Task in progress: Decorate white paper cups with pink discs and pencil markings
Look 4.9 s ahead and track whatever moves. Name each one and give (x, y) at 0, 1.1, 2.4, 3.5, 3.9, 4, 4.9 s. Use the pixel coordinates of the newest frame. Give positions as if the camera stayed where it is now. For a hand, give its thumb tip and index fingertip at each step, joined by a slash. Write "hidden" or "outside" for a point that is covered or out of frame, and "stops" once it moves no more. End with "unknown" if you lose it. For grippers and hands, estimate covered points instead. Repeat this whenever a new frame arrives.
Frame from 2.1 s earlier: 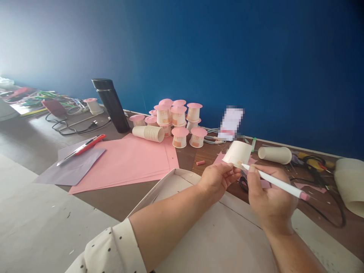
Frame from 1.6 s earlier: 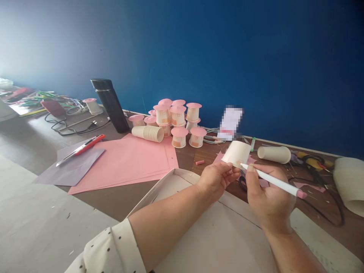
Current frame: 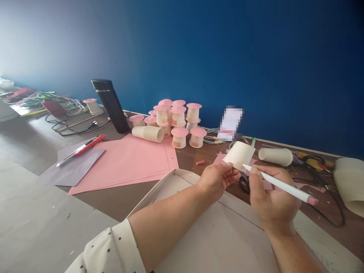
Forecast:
white marker with pink end: (280, 184) (280, 184) (274, 182) (275, 183) (273, 182) (272, 181) (283, 186)

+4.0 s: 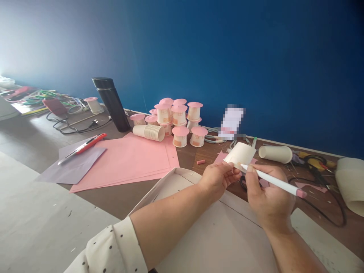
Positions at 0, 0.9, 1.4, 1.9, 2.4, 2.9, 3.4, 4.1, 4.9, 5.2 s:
white paper cup: (241, 155) (239, 154) (239, 154) (239, 154) (239, 154) (240, 154) (223, 140) (225, 142) (236, 149) (238, 150)
white marker with pink end: (274, 180) (284, 185) (275, 181) (274, 181) (275, 181) (276, 181) (286, 185) (281, 183) (275, 183) (270, 182)
left hand: (233, 164)/(237, 165) (231, 163)/(234, 164) (231, 162)/(235, 164) (231, 163)/(235, 164) (231, 163)/(234, 164) (232, 163)/(235, 164) (222, 152)/(225, 152) (221, 154)/(222, 155) (231, 160)/(234, 160) (235, 161)/(237, 163)
right hand: (250, 167)/(251, 168) (255, 168)/(257, 167) (250, 168)/(252, 168) (250, 168)/(251, 168) (251, 168)/(252, 168) (252, 168)/(253, 168) (258, 168)/(259, 165) (255, 167)/(256, 165) (250, 169)/(252, 165) (246, 169)/(249, 164)

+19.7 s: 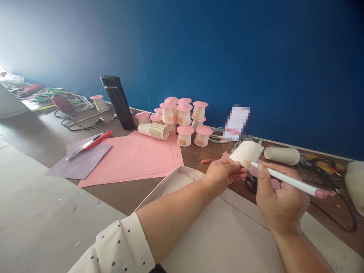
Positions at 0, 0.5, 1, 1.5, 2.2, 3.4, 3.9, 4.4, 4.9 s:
white marker with pink end: (289, 180) (283, 179) (280, 179) (280, 179) (280, 179) (278, 177) (278, 177) (283, 179) (279, 178)
left hand: (240, 164)/(242, 164) (244, 163)/(244, 168) (248, 163)/(243, 169) (247, 166)/(246, 170) (244, 166)/(247, 171) (242, 167)/(246, 172) stops
right hand: (261, 167)/(262, 164) (256, 168)/(259, 164) (254, 168)/(256, 165) (254, 168)/(256, 165) (254, 167)/(256, 166) (253, 167)/(253, 167) (253, 167)/(254, 166) (257, 167)/(258, 165) (254, 166)/(256, 165)

